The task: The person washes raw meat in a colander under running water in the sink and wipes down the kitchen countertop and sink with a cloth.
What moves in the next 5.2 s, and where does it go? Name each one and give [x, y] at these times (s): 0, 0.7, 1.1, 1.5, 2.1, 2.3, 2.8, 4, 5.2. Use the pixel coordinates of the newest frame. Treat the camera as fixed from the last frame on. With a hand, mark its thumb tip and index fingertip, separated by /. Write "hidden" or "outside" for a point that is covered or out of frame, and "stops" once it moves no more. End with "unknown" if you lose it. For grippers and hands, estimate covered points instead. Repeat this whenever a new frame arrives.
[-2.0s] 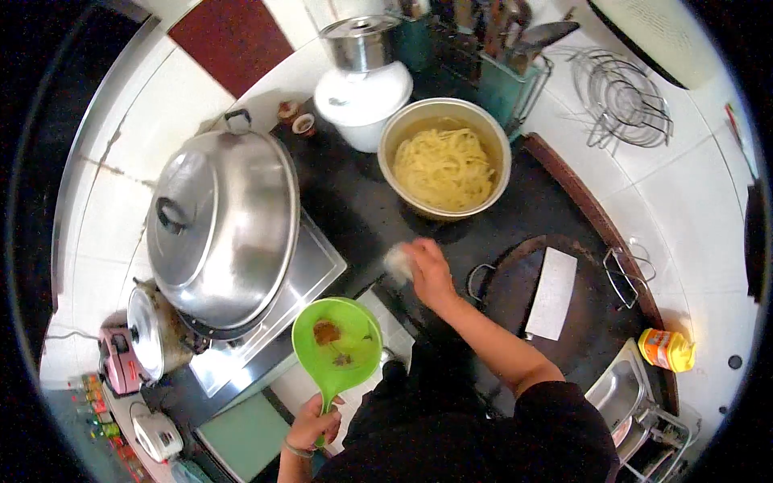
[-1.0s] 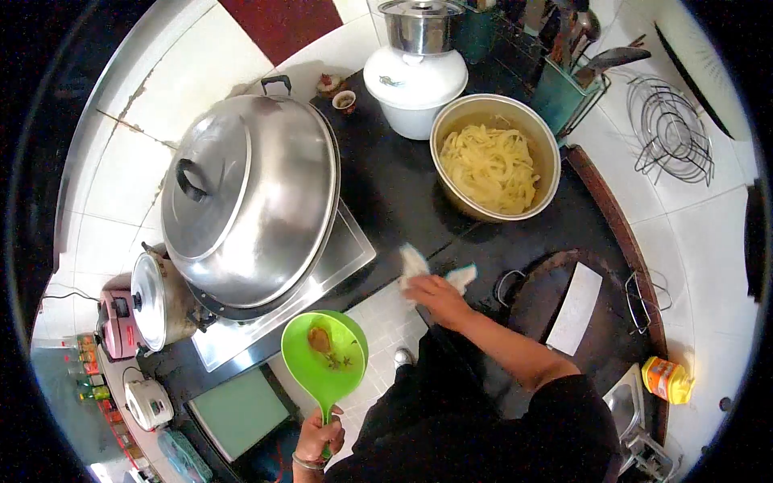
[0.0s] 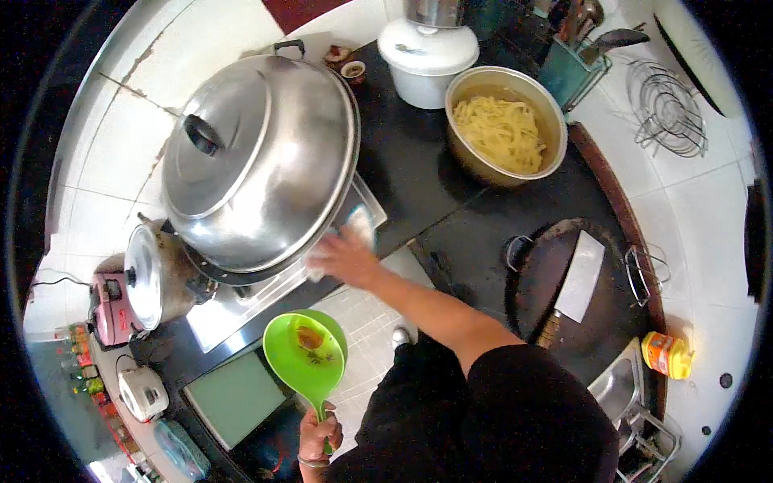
white cloth with blue edge: [345, 239] [453, 258] [494, 277] [522, 370] [497, 337] [474, 258] [596, 200] [473, 296] [566, 448]
green plastic ladle with spices: [306, 353] [328, 350] [351, 364] [368, 364] [350, 347] [349, 341] [342, 325] [342, 351] [482, 260]
left hand: [336, 421]/[332, 407] [335, 419]/[335, 407] [346, 429]/[347, 418] [349, 429]/[352, 416] [346, 415]/[346, 403] [350, 412]/[349, 401] [357, 397]/[355, 388] [346, 418]/[346, 407] [386, 287]/[383, 270]
right hand: [328, 266]/[313, 261] [436, 267]/[434, 248] [468, 288]/[484, 267] [516, 379]/[521, 365] [485, 352]/[481, 335] [464, 271]/[460, 252] [589, 189]/[596, 187] [452, 311]/[452, 290] [552, 448]/[563, 443]

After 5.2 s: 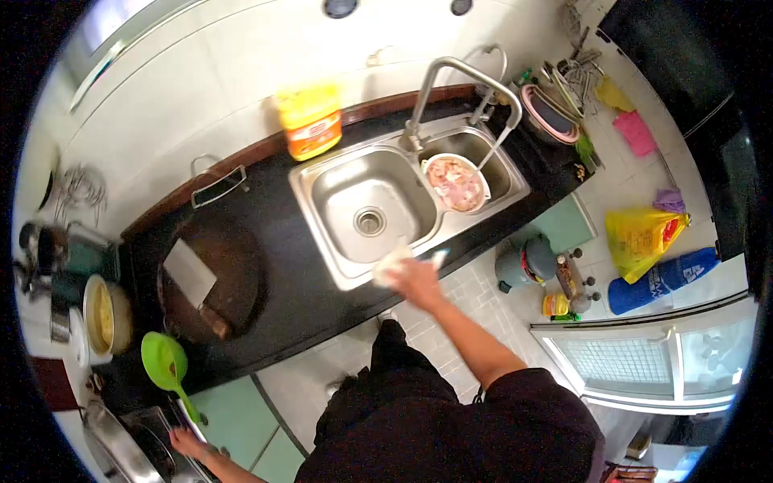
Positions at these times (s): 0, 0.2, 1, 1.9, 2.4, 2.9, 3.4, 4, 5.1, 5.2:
white cloth with blue edge: [401, 263] [493, 205] [421, 169] [358, 137] [376, 146] [309, 219] [322, 251] [291, 199] [400, 104] [392, 113]
yellow dish soap bottle: [310, 121] [310, 121] [310, 121] [310, 121] [310, 121] [310, 121] [310, 121] [310, 121] [288, 190] [283, 223]
left hand: [172, 429]/[168, 425] [187, 422]/[179, 423] [312, 277]/[300, 263] [307, 253]/[284, 237] [306, 253]/[283, 236] [304, 253]/[282, 239] [275, 322]/[266, 307] [251, 331]/[245, 321] [277, 168]/[269, 156] [269, 199]/[262, 184]
right hand: [394, 285]/[386, 271] [484, 224]/[482, 208] [417, 186]/[413, 176] [359, 154]/[349, 148] [375, 154]/[376, 144] [317, 233]/[306, 223] [314, 237]/[306, 224] [296, 210]/[291, 196] [396, 113]/[406, 104] [383, 122]/[391, 114]

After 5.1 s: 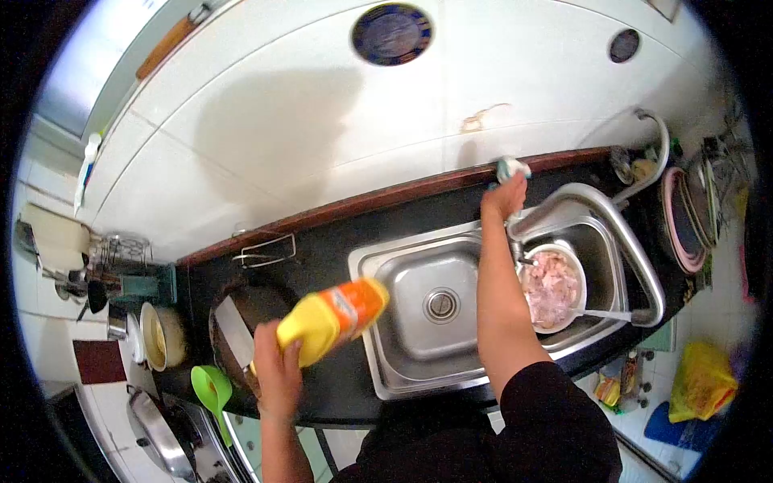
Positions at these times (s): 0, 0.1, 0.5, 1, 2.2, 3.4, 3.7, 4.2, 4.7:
white cloth with blue edge: [510, 173] [496, 185] [324, 234] [446, 311] [375, 355] [472, 405] [575, 367] [632, 288] [633, 190]
yellow dish soap bottle: [329, 319] [318, 358] [291, 393] [309, 362] [351, 212] stops
left hand: [296, 345]/[285, 330] [288, 378]/[279, 361] [272, 418]/[262, 407] [278, 374]/[270, 358] [259, 345]/[245, 326] [321, 450]/[315, 438] [338, 444]/[334, 433] [459, 404]/[454, 395] [486, 405]/[482, 398]
right hand: [501, 186]/[518, 175] [482, 197]/[495, 186] [315, 254]/[309, 232] [437, 308]/[434, 299] [359, 346]/[357, 343] [450, 426]/[446, 413] [553, 380]/[552, 370] [622, 301]/[623, 289] [626, 209]/[631, 191]

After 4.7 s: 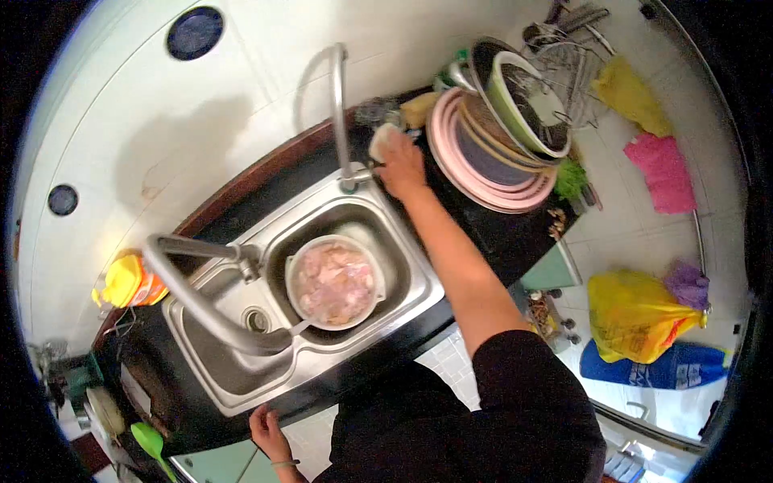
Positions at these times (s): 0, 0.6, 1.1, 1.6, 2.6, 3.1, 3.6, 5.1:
white cloth with blue edge: [386, 142] [532, 259] [495, 220] [535, 227] [378, 209] [307, 145] [261, 221] [348, 215]
left hand: [268, 414]/[265, 408] [257, 384]/[255, 378] [263, 389]/[262, 384] [266, 378]/[266, 373] [267, 415]/[266, 410] [262, 425]/[260, 420] [270, 439]/[267, 435] [267, 418]/[266, 413]
right hand: [383, 168]/[385, 144] [538, 266]/[537, 256] [491, 245]/[492, 228] [529, 245]/[536, 226] [383, 227]/[381, 213] [307, 163]/[303, 148] [291, 229]/[272, 226] [354, 219]/[347, 213]

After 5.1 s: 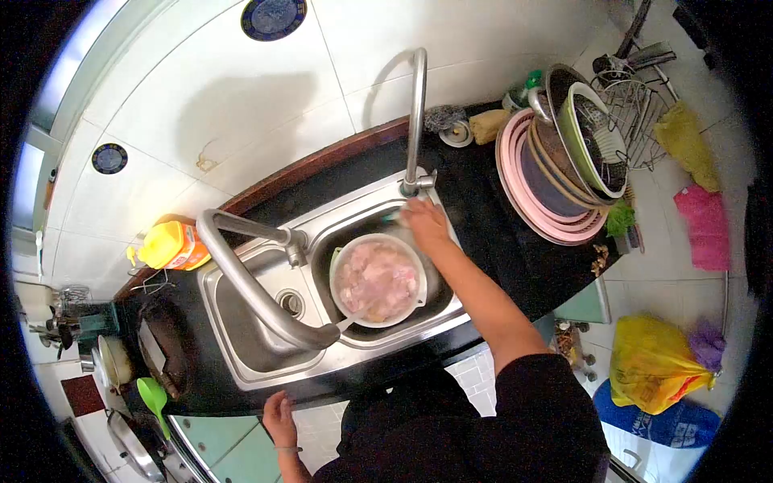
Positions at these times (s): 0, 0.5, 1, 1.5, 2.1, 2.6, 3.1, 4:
white cloth with blue edge: [405, 219] [443, 152] [474, 290] [309, 371] [507, 267] [417, 336] [397, 353] hidden
large steel swivel faucet: [223, 254] [223, 254] [223, 254] [223, 254] [223, 254] [223, 254] [223, 254] [190, 229]
left hand: [285, 401]/[284, 396] [287, 399]/[287, 395] [281, 405]/[281, 400] [254, 450]/[252, 446] [245, 448]/[246, 444] [247, 429]/[247, 424] [240, 444]/[240, 440] [253, 461]/[251, 457]
right hand: [410, 223]/[404, 216] [447, 178]/[433, 157] [479, 327]/[462, 314] [310, 384]/[304, 379] [503, 290]/[496, 263] [392, 356]/[391, 337] [373, 355]/[374, 345] [207, 313]/[210, 298]

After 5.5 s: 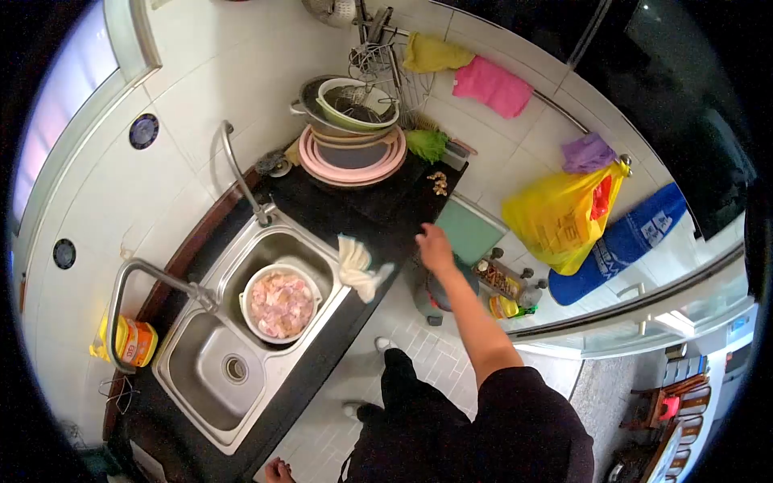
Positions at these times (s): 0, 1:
bunch of ginger pieces: [438, 182] [385, 298]
left hand: [279, 465]/[276, 460] [300, 482]/[299, 479]
right hand: [416, 236]/[424, 222] [380, 287]/[375, 283]

